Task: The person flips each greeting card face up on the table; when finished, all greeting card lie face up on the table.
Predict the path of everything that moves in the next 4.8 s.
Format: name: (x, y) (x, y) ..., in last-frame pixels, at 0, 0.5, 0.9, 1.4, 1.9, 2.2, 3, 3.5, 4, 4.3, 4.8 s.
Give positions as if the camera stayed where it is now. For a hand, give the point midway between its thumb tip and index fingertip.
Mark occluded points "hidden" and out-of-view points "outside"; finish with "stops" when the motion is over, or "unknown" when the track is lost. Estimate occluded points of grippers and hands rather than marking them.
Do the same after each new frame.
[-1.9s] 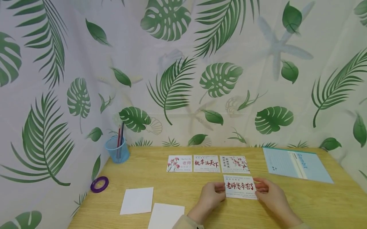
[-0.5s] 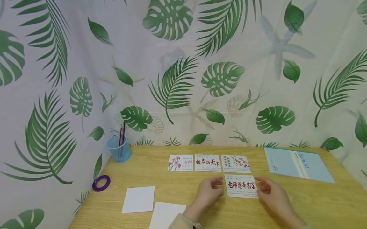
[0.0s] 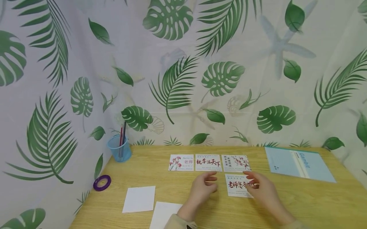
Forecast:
left hand: (219, 174) (202, 172) (187, 172) (170, 175) (165, 183) (165, 187) (168, 190) (167, 195) (167, 199) stops
right hand: (245, 174) (238, 175) (233, 174) (221, 176) (209, 183) (203, 188) (194, 198) (186, 209) (184, 216) stops

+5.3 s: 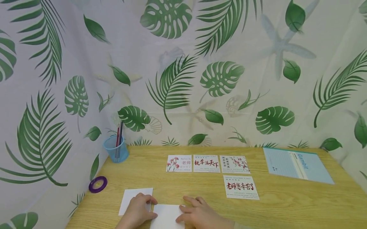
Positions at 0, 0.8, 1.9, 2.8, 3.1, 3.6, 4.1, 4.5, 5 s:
sunflower greeting card: (168, 217) (167, 217) (168, 213) (171, 213) (171, 211) (171, 206) (173, 204) (176, 201) (180, 193)
left hand: (165, 202) (165, 198) (162, 199) (166, 197) (166, 196) (167, 195) (168, 195) (170, 194) (172, 185)
right hand: (184, 218) (185, 216) (186, 211) (188, 212) (188, 209) (189, 201) (192, 199) (196, 196) (199, 188)

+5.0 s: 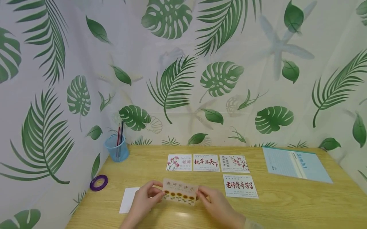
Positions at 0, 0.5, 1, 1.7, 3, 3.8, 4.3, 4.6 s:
sunflower greeting card: (180, 191) (182, 189) (184, 186) (189, 183) (201, 180) (206, 182) stops
left hand: (172, 183) (173, 182) (176, 177) (180, 175) (191, 175) (196, 176) stops
right hand: (199, 187) (200, 183) (204, 179) (208, 176) (219, 170) (223, 172) stops

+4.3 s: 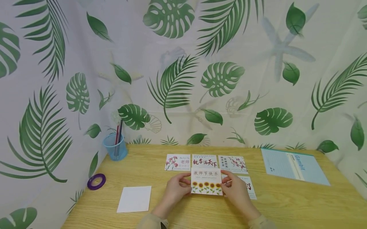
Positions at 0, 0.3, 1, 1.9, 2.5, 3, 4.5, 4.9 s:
left hand: (196, 177) (195, 178) (198, 177) (197, 177) (197, 178) (195, 173) (154, 181) (149, 185)
right hand: (224, 173) (223, 174) (224, 175) (223, 176) (221, 177) (213, 173) (184, 180) (173, 185)

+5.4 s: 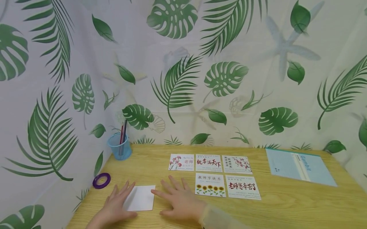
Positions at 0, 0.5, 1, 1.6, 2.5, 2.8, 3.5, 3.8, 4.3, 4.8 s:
right hand: (163, 194) (160, 199) (159, 201) (158, 198) (157, 204) (157, 203) (158, 197) (159, 195) (159, 192) (161, 185)

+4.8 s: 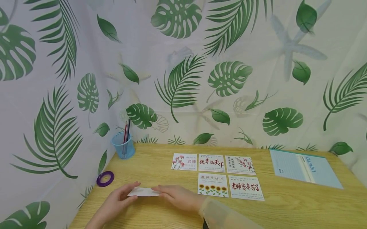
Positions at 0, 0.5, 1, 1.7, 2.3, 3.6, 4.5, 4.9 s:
greeting card with red calligraphy 桃李满天下: (144, 192) (148, 189) (151, 185) (156, 183) (160, 181) (173, 179) (180, 181) (182, 181)
left hand: (149, 183) (146, 180) (146, 177) (150, 176) (155, 175) (167, 171) (173, 175) (175, 176)
right hand: (163, 184) (167, 174) (171, 171) (178, 167) (181, 168) (192, 172) (198, 174) (199, 175)

